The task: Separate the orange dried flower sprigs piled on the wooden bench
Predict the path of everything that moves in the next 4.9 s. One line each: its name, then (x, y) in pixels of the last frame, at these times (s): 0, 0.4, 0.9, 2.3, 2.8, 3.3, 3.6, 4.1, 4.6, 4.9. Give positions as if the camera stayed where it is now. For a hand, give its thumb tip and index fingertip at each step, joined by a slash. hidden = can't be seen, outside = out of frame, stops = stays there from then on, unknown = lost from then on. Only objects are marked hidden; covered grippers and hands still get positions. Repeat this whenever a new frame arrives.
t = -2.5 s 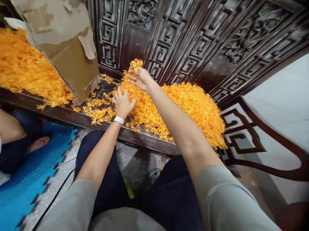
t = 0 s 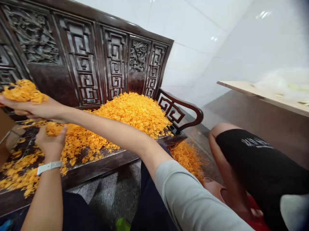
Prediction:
orange dried flower sprig: (75, 84) (103, 63) (134, 96) (112, 120) (115, 119) (118, 118) (112, 128) (106, 132) (106, 131) (71, 121)

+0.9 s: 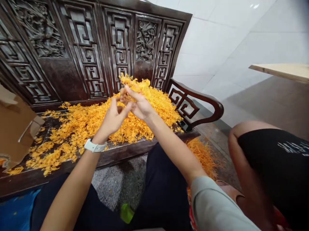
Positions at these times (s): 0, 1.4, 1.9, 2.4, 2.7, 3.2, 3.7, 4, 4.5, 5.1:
orange dried flower sprig: (133, 89) (111, 115) (115, 114) (119, 113) (113, 123) (106, 128) (103, 127) (75, 115) (109, 121) (107, 124)
left hand: (129, 107)/(124, 101) (114, 113)/(115, 121) unknown
right hand: (124, 86)/(121, 91) (119, 113)/(118, 116) (103, 150)/(102, 155) (119, 113)/(123, 117) (117, 127)/(119, 128) (113, 141)/(113, 143) (104, 147)/(107, 150) (118, 118)/(116, 122) (131, 107)/(133, 101) (107, 128)/(120, 131)

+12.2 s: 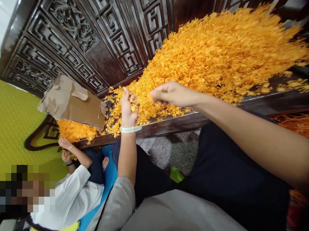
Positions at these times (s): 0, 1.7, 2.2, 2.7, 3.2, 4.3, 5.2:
orange dried flower sprig: (135, 99) hidden (144, 105) (133, 102) (141, 103) (147, 97) (145, 91)
right hand: (150, 97)/(158, 103) (155, 175)/(158, 175) (140, 111)/(154, 114) (153, 101)/(153, 104) (150, 113)/(153, 119) (152, 98)/(149, 100) (149, 87)/(158, 96)

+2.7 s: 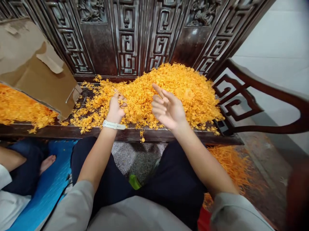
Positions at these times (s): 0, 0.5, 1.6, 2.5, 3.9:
orange dried flower sprig: (123, 101) (130, 105) (144, 103) (146, 96) (100, 85)
left hand: (119, 89)/(118, 95) (118, 86)/(120, 96) (148, 97)/(143, 97) (136, 81)/(142, 86) (97, 82)/(103, 82)
right hand: (159, 109)/(154, 111) (148, 118)/(148, 125) (150, 105)/(145, 106) (154, 95)/(154, 106) (163, 86)/(146, 86)

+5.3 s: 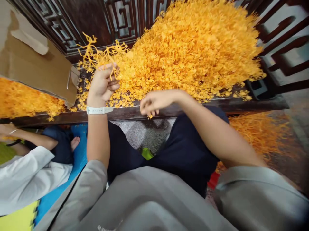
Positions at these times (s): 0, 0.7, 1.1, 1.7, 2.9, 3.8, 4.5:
orange dried flower sprig: (104, 58) (122, 66) (93, 61) (132, 67) (134, 69) (116, 66) (117, 63)
left hand: (112, 66)/(110, 67) (120, 59)/(123, 72) (95, 57)/(100, 71) (131, 61)/(132, 76) (127, 53)/(127, 72) (113, 57)/(112, 70) (120, 49)/(120, 70)
right hand: (146, 114)/(146, 111) (136, 71)/(139, 78) (158, 131)/(159, 129) (162, 38)/(160, 56) (147, 64)/(152, 71) (140, 73)/(144, 80) (134, 100)/(150, 103)

